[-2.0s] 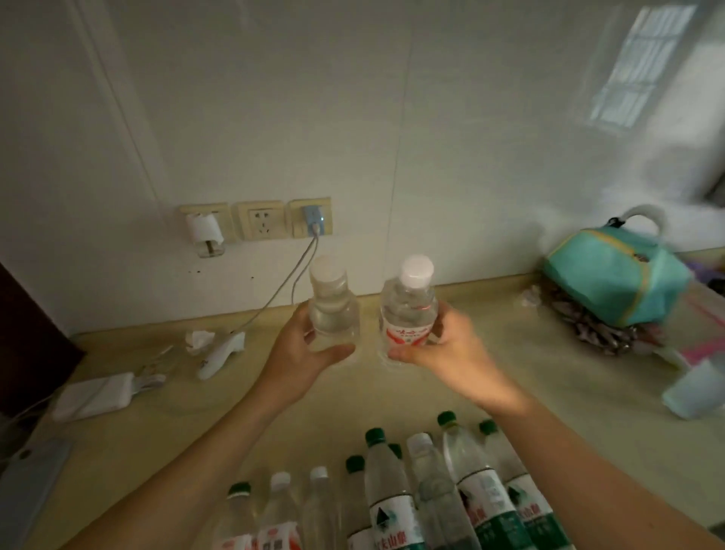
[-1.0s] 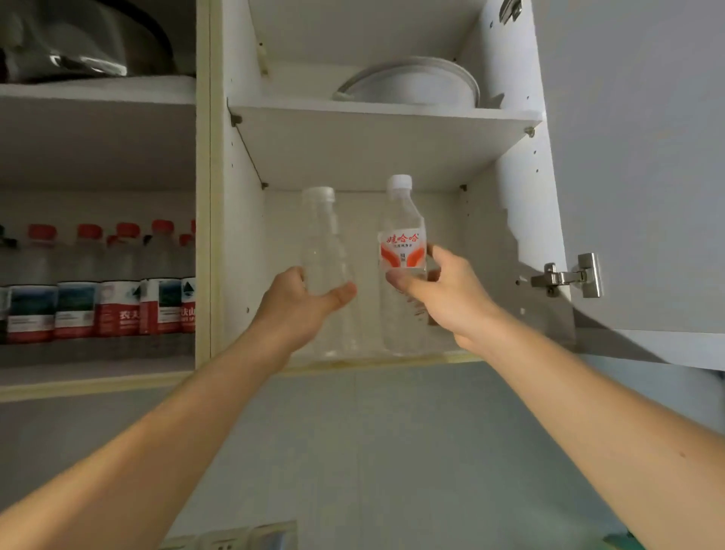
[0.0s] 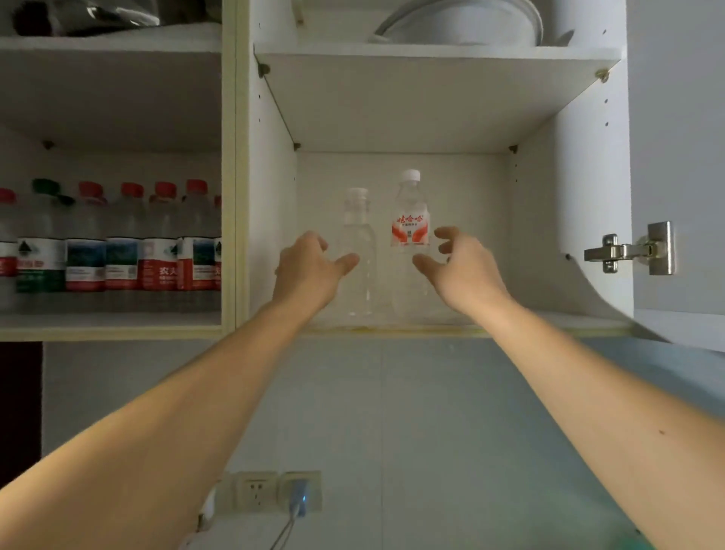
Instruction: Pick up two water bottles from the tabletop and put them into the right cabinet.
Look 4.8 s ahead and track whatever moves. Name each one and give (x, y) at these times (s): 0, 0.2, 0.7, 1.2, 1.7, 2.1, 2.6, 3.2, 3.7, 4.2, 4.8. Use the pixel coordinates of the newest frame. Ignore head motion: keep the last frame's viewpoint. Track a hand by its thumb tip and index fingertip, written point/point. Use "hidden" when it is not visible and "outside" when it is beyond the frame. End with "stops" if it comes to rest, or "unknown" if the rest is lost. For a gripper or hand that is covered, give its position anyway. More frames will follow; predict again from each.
green-capped green-label water bottle: outside outside outside outside outside outside outside outside (317, 547) (275, 247) (362, 233)
clear unlabeled bottle: outside outside outside outside outside outside outside outside outside (463, 208) (417, 244)
left hand: (355, 250)/(322, 245) (357, 280)/(338, 271) outside outside outside outside outside outside outside/(323, 521) (330, 260)/(314, 222) (380, 227)/(365, 225)
right hand: (416, 254)/(434, 232) (445, 304)/(429, 285) outside outside outside outside outside outside outside/(422, 510) (453, 220)/(476, 199) (399, 257)/(422, 233)

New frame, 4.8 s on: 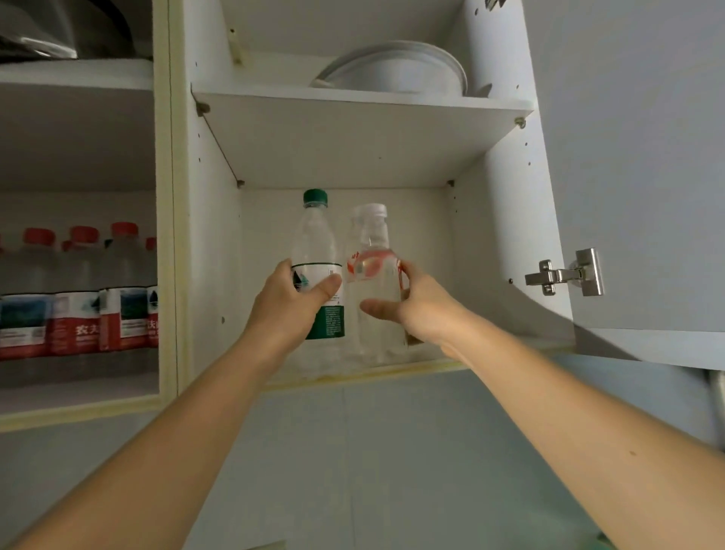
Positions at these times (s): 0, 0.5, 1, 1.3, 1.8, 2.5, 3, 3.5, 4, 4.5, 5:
left hand: (337, 269)/(320, 266) (331, 273)/(324, 276) (320, 277)/(303, 279) (321, 281)/(304, 282) (312, 369)/(307, 359) outside outside outside outside outside outside
right hand: (358, 297)/(379, 272) (353, 300)/(369, 269) (353, 300)/(371, 268) (352, 302)/(369, 269) (380, 410)/(361, 399) outside outside outside outside outside outside

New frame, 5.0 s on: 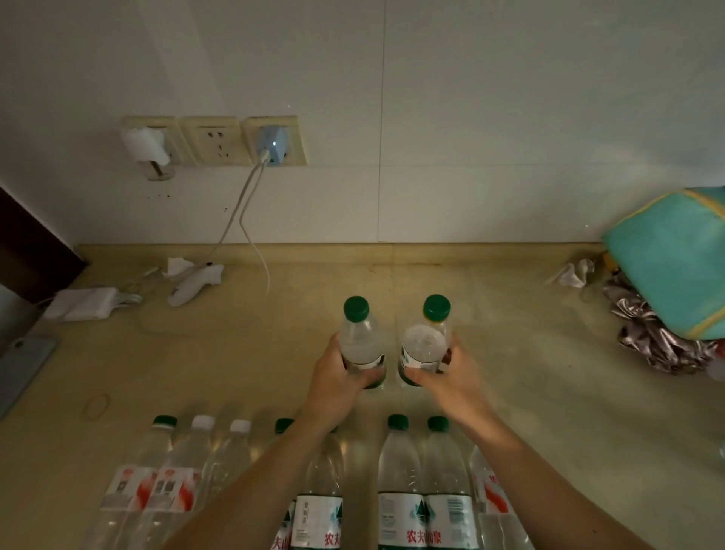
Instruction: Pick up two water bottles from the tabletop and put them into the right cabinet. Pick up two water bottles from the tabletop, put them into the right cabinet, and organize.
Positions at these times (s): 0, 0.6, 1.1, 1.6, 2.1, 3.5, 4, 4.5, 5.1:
green-capped green-label water bottle: (361, 344) (282, 85) hidden hidden hidden outside stops
green-label bottle with yellow neck ring: (426, 342) (559, 46) hidden hidden hidden outside stops
green-capped green-label water bottle: (401, 493) (401, 493) (401, 493) (401, 493) (401, 493) (401, 493) (401, 493) (406, 526) (399, 391)
white-capped red-label water bottle: (496, 499) (496, 499) (496, 499) (496, 499) (496, 499) (496, 499) (496, 499) (514, 526) (501, 393)
left hand: (387, 369)/(363, 336) (340, 150)/(279, 59) unknown
right hand: (401, 368)/(423, 334) (451, 168)/(544, 21) unknown

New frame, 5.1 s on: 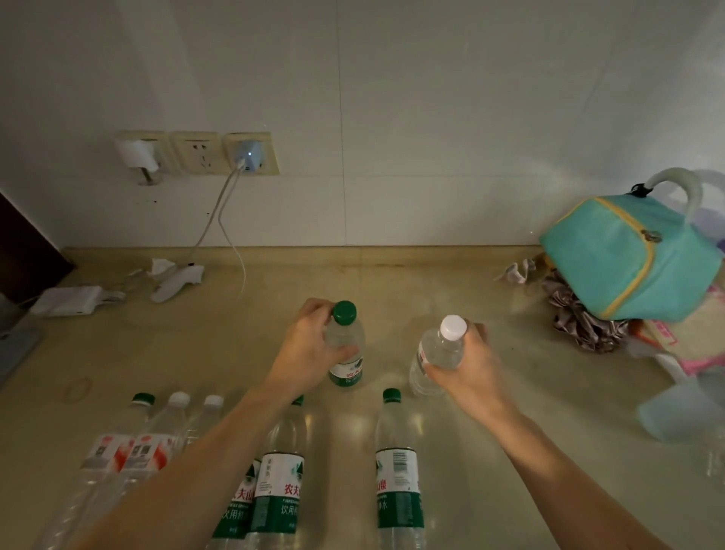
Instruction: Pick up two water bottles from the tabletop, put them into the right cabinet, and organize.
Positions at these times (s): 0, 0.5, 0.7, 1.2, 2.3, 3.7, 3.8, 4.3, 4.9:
green-capped green-label water bottle: (344, 345) (346, 341) (345, 340) (339, 304) hidden hidden hidden hidden hidden
white-capped red-label water bottle: (437, 356) (438, 347) (437, 346) (450, 306) hidden hidden hidden hidden hidden
left hand: (357, 349)/(346, 319) (361, 363)/(343, 323) (366, 369)/(342, 336) (367, 343)/(347, 305) unknown
right hand: (422, 361)/(444, 328) (419, 365)/(444, 324) (417, 383)/(440, 345) (424, 344)/(452, 311) unknown

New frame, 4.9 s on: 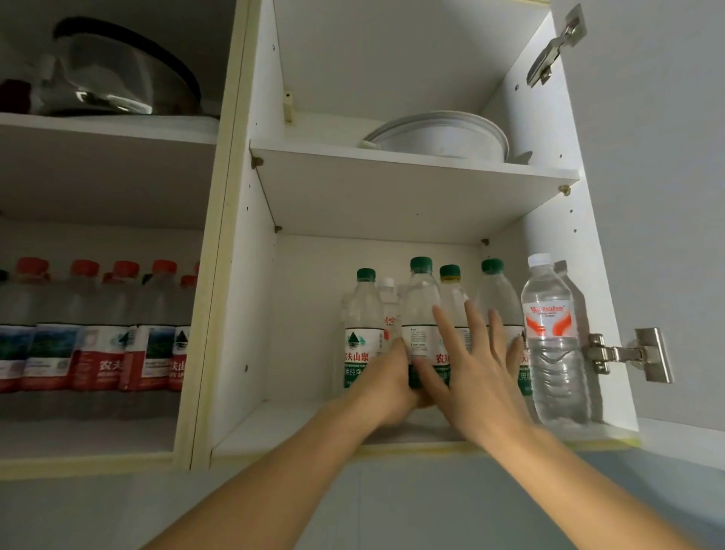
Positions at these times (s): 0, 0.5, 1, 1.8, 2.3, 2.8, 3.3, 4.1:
clear unlabeled bottle: hidden hidden (363, 350) (363, 350) (366, 352) (342, 352) (341, 353) (335, 343)
white-capped red-label water bottle: (389, 323) (389, 323) (389, 323) (389, 323) (389, 323) (389, 323) (389, 323) (371, 344)
green-capped green-label water bottle: (362, 338) (367, 341) (294, 343) (286, 336) stops
left hand: (439, 390)/(422, 341) (386, 346)/(354, 321) (316, 348)/(282, 326) (318, 325)/(313, 303) (369, 368)/(358, 329) (345, 366)/(313, 318) (337, 366)/(315, 294) (374, 313)/(365, 312)
right hand: (418, 354)/(442, 298) (408, 377)/(453, 302) (408, 382)/(445, 306) (410, 390)/(449, 323) stops

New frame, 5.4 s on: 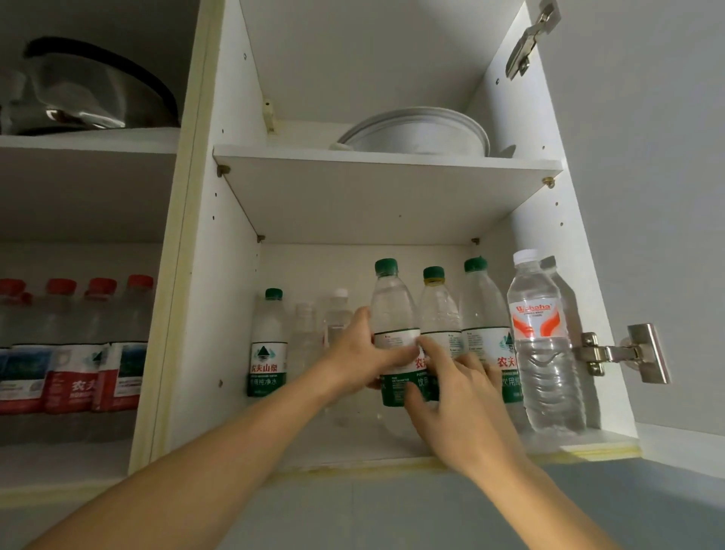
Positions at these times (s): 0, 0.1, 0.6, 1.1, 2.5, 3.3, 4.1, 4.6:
green-capped green-label water bottle: (397, 346) (389, 347) (330, 355) (347, 354) (375, 342) stops
green-label bottle with yellow neck ring: (439, 338) (439, 338) (439, 338) (439, 338) (446, 348) (367, 349) (256, 314) (270, 307)
green-capped green-label water bottle: (489, 340) (489, 340) (489, 340) (489, 340) (490, 347) (394, 349) (277, 350) (288, 350)
white-capped red-label water bottle: (543, 342) (543, 342) (543, 342) (543, 342) (537, 340) (424, 337) (328, 343) (326, 347)
left hand: (420, 345)/(393, 316) (410, 347)/(386, 316) (349, 356)/(335, 318) (359, 358)/(347, 325) (493, 334)/(427, 314) (416, 337)/(354, 292) (312, 337)/(272, 309) (326, 343)/(256, 278)
right hand: (407, 381)/(419, 332) (411, 384)/(412, 331) (376, 361)/(357, 273) (388, 346)/(373, 296) (492, 353)/(548, 283) (390, 367)/(432, 299) (289, 394)/(312, 324) (303, 411)/(327, 337)

